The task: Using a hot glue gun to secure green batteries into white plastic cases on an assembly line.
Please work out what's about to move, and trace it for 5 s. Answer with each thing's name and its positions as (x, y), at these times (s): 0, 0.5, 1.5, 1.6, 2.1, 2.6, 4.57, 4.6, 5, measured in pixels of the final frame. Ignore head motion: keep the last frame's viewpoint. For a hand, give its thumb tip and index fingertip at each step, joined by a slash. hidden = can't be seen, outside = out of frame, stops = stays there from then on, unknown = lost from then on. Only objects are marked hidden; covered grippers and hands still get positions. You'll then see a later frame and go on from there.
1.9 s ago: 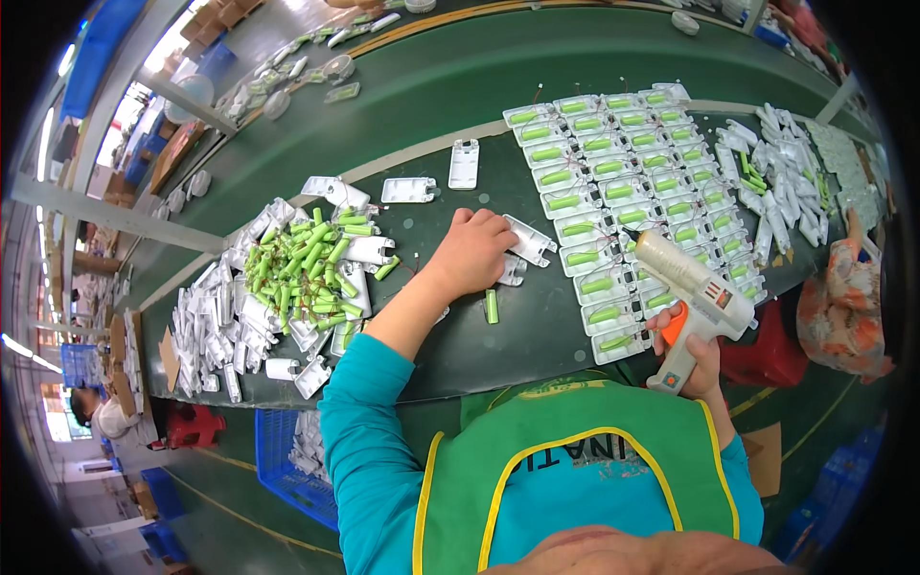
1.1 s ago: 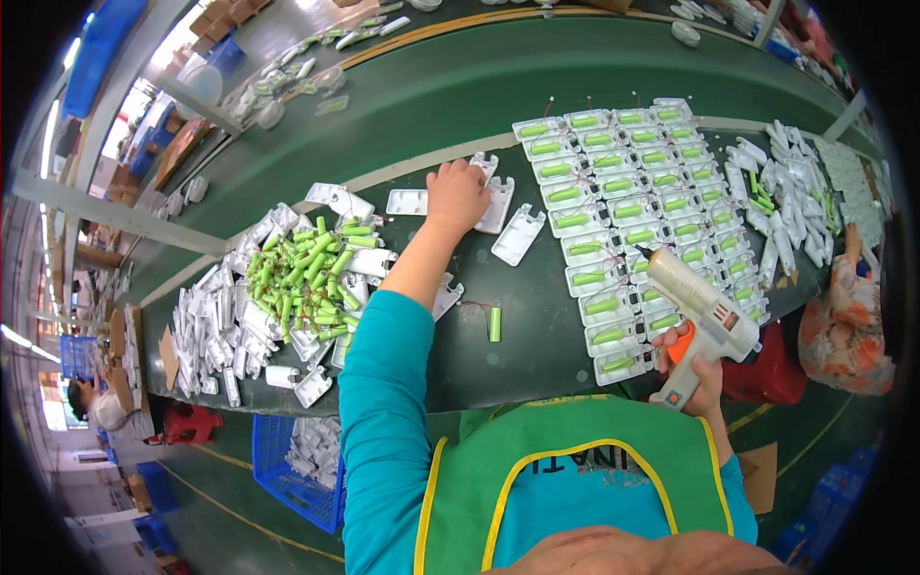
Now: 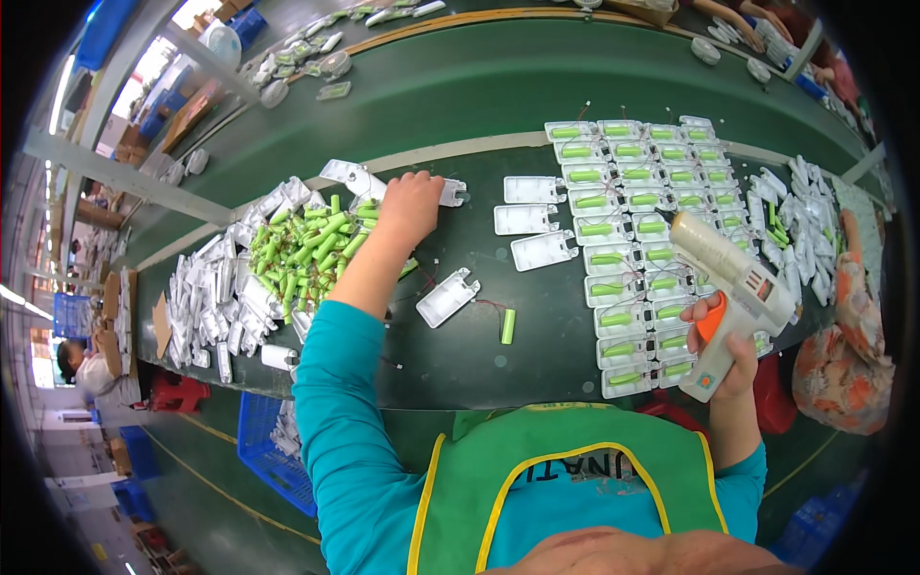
white hot glue gun: (719, 295) (723, 253) (613, 179) (605, 175) (607, 181) (615, 178) (617, 190) (618, 190) (614, 207)
white plastic case: (447, 193) (550, 296) (535, 279) stops
white plastic case: (447, 298) (447, 298) (447, 298) (456, 291) (460, 295) (552, 348) stops
green battery with wire: (507, 326) (507, 326) (507, 326) (507, 326) (507, 326) (511, 314) (532, 188) (533, 187) hidden
left hand: (427, 202)/(434, 195) (532, 310)/(537, 306) (474, 264)/(467, 257) (464, 304)/(452, 290) (455, 331)/(445, 323) (526, 343)/(516, 329) (524, 193)/(521, 187) (524, 193)/(521, 186) (602, 300)/(599, 280)

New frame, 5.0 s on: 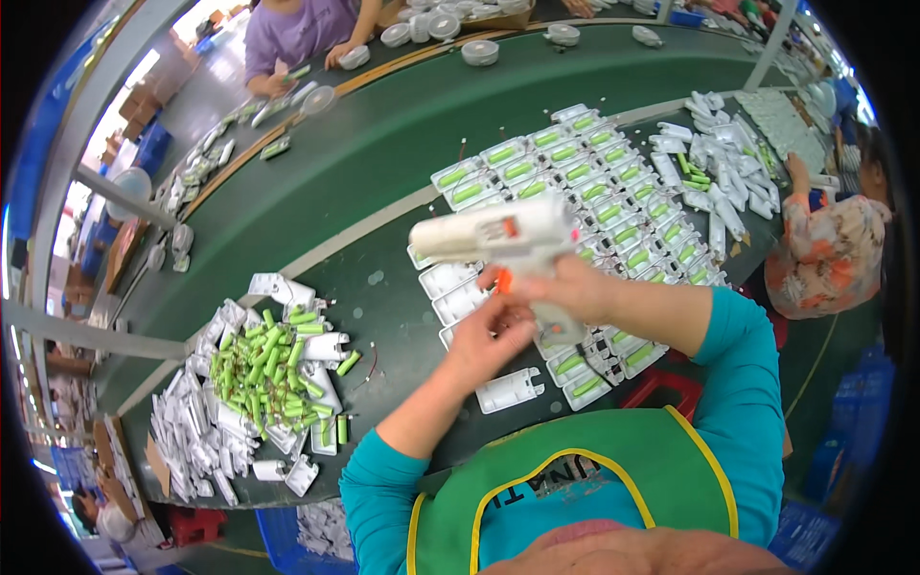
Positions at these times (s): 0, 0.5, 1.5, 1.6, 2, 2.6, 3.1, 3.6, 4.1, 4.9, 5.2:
white hot glue gun: (512, 237) (476, 238) (470, 245) (470, 243) (474, 241) (558, 269) (581, 303) (544, 281) (536, 237) (510, 244) (516, 246)
white plastic case: (569, 112) (569, 112) (565, 115) (563, 112) (579, 78) (505, 322) (484, 362) stops
green battery with wire: (348, 362) (348, 362) (348, 362) (348, 362) (348, 362) (348, 362) (348, 362) (348, 362) (355, 349) (409, 293) (421, 279)
left hand: (532, 328)/(526, 308) (520, 325)/(509, 293) (518, 331)/(506, 300) (519, 327)/(506, 296) (522, 318)/(512, 301) (593, 395)/(577, 349) (602, 434)/(588, 375) (588, 389)/(562, 355) (349, 363)/(346, 357) (407, 305)/(401, 298) (420, 291)/(414, 284)
right hand: (511, 290)/(487, 269) (569, 99)/(566, 99) (572, 112)/(569, 109) (571, 106)/(570, 102) (585, 71)/(586, 72) (538, 296)/(516, 280) (553, 324)/(528, 309) (554, 375)/(510, 307) (564, 295)/(526, 268) (515, 275)/(509, 279) (523, 280)/(522, 280)

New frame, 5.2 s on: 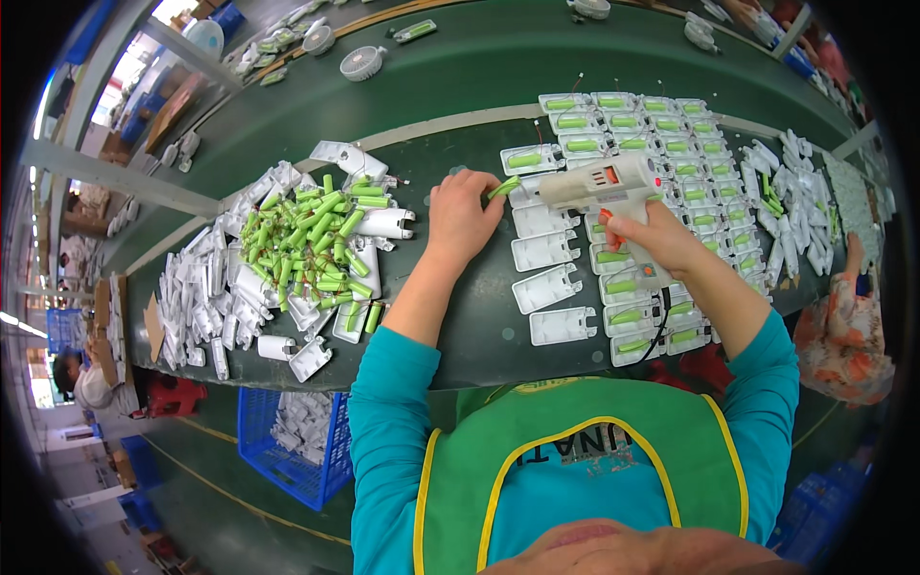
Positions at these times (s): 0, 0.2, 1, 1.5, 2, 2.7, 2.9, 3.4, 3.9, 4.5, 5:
white hot glue gun: (611, 187) (619, 185) (629, 187) (629, 185) (639, 189) (620, 233) (615, 219) (624, 217) (636, 215) (635, 220) (639, 223)
green battery with wire: (505, 187) (527, 188) stops
green battery with wire: (374, 316) (374, 316) (374, 316) (374, 316) (374, 316) (374, 316) (374, 316) (385, 306) (467, 269) (499, 267) (487, 290)
loose red and black wire: (428, 257) (428, 257) (428, 257) (428, 257) (423, 267) (454, 356) hidden hidden hidden hidden hidden
left hand: (499, 200)/(495, 191) (517, 199)/(514, 188) (523, 191)/(519, 187) (525, 191)/(521, 186) (502, 245)/(497, 232) (443, 378)/(434, 369) (412, 408)/(403, 394) (389, 330)/(394, 317) (464, 295)/(478, 283) (483, 299)/(505, 272) (478, 290)/(484, 282)
right hand: (610, 220)/(604, 222) (619, 226)/(609, 220) (630, 221)/(613, 221) (625, 214)/(610, 217) (647, 218)/(625, 217) (622, 271)/(605, 263) (613, 256)/(601, 250) (621, 257)/(616, 255) (641, 252)/(623, 243) (638, 261)/(623, 248) (641, 264)/(624, 247)

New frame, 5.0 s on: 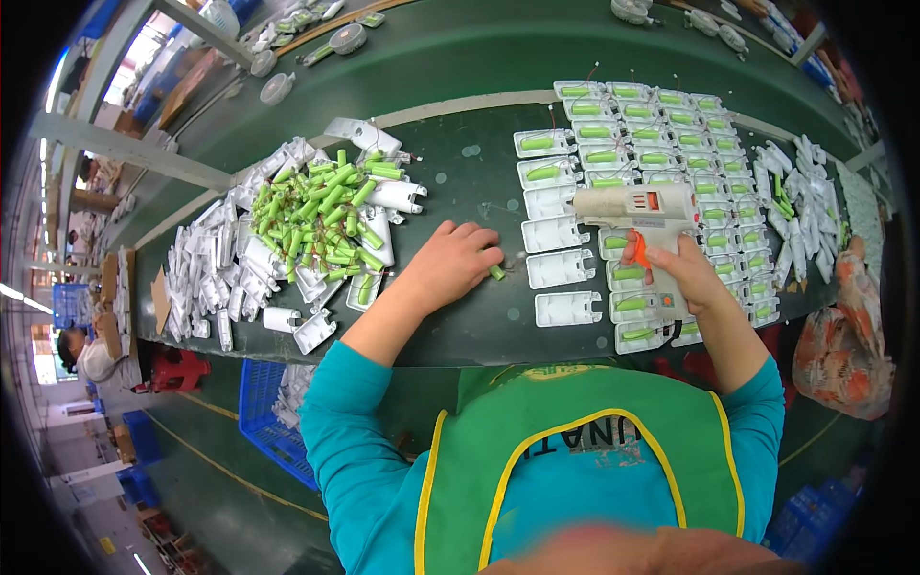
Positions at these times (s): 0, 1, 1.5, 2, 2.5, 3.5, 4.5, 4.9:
white hot glue gun: (648, 210) (655, 215) (645, 212) (645, 213) (659, 217) (632, 242) (652, 254) (644, 246)
green battery with wire: (494, 269) (557, 198) (554, 202) stops
green battery with wire: (369, 260) (369, 260) (369, 260) (369, 260) (404, 260) (476, 261) (550, 234) (552, 231)
left hand: (485, 269)/(492, 261) (547, 210)/(541, 204) (543, 207)/(540, 200) (544, 207)/(539, 199) (427, 229)/(424, 219) (484, 272)/(482, 253) (544, 243)/(544, 232) (542, 239)/(538, 233)
right hand: (649, 251)/(633, 234) (651, 255)/(637, 237) (641, 254)/(629, 236) (639, 255)/(630, 241) (661, 263)/(643, 237) (631, 289)/(619, 268) (650, 300)/(635, 269) (642, 290)/(629, 270)

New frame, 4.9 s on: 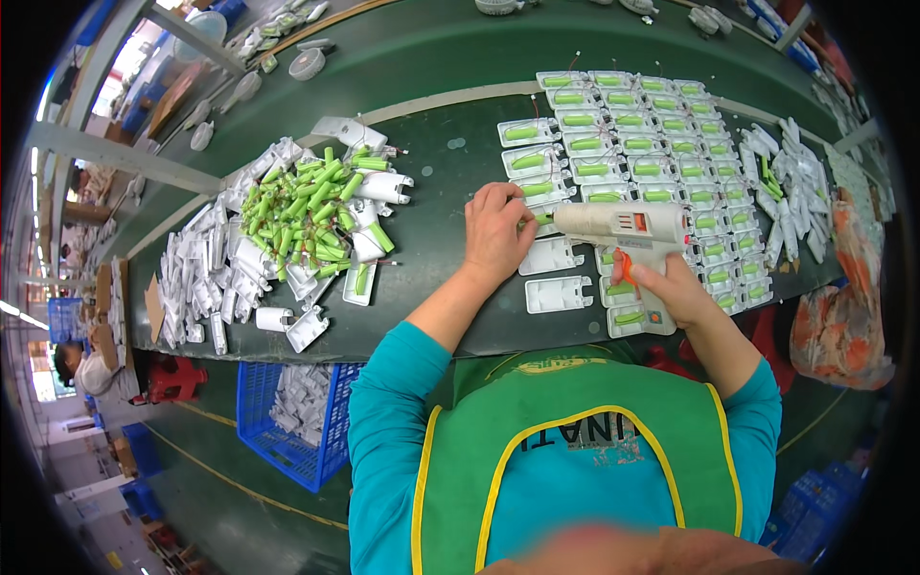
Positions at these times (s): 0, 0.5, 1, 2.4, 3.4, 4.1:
white hot glue gun: (632, 229) (632, 237) (645, 238) (647, 266) (641, 267) (652, 259)
green battery with wire: (381, 237) (381, 237) hidden (544, 257) stops
left hand: (531, 228)/(526, 221) (533, 226)/(529, 215) (415, 238)/(397, 234) (538, 261)/(535, 253) (534, 259)/(534, 249) (365, 280)/(353, 280)
right hand: (632, 272)/(619, 253) (626, 280)/(619, 263) (650, 288)/(632, 255) (650, 311)/(635, 277) (636, 311)/(628, 287) (656, 306)/(636, 279)

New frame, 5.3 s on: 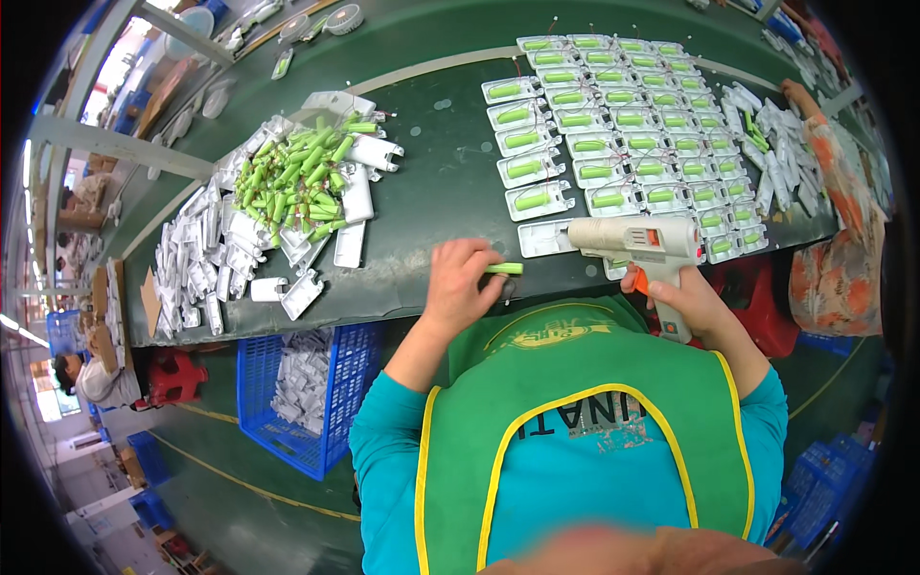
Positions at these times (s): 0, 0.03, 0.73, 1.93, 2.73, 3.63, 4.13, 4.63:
white hot glue gun: (647, 241) (647, 240) (650, 241) (660, 243) (685, 220) (691, 211) (703, 211) (706, 196)
white plastic case: (510, 89) (510, 89) (510, 89) (510, 89) (499, 61) (489, 56) stops
white plastic case: (516, 115) (516, 115) (516, 115) (516, 115) (506, 80) (497, 71) stops
white plastic case: (526, 139) (526, 139) (526, 139) (526, 139) (515, 98) (508, 87) stops
white plastic case: (530, 168) (530, 168) (530, 168) (530, 168) (523, 123) (520, 108) stops
white plastic case: (546, 237) (546, 237) (546, 237) (554, 238) (541, 179) (538, 162) stops
white plastic case: (538, 200) (538, 200) (538, 200) (546, 198) (535, 150) (531, 134) stops
green battery with wire: (505, 91) (505, 91) (505, 91) (505, 91) (494, 62) (484, 56) stops
green battery with wire: (512, 115) (512, 115) (512, 115) (512, 115) (501, 81) (491, 72) stops
green battery with wire: (522, 139) (522, 139) (522, 139) (522, 139) (510, 100) (503, 88) stops
green battery with wire: (525, 168) (525, 168) (525, 168) (525, 168) (516, 124) (515, 110) stops
green battery with wire: (532, 201) (532, 201) (532, 201) (536, 199) (527, 152) (523, 137) stops
green battery with wire: (505, 269) (513, 267) (547, 243) (549, 239) (531, 182) (529, 165) stops
left hand: (497, 275)/(496, 261) (506, 275)/(505, 261) (543, 251)/(538, 237) (554, 269)/(557, 204) (542, 205)/(532, 131) (540, 193)/(537, 118) (518, 185)/(510, 126) (359, 89)/(320, 85)
right hand: (649, 287)/(633, 258) (652, 283)/(634, 256) (649, 285)/(637, 264) (660, 292)/(647, 266) (689, 259)/(666, 237) (691, 250)/(667, 235) (704, 249)/(681, 230) (709, 236)/(685, 214)

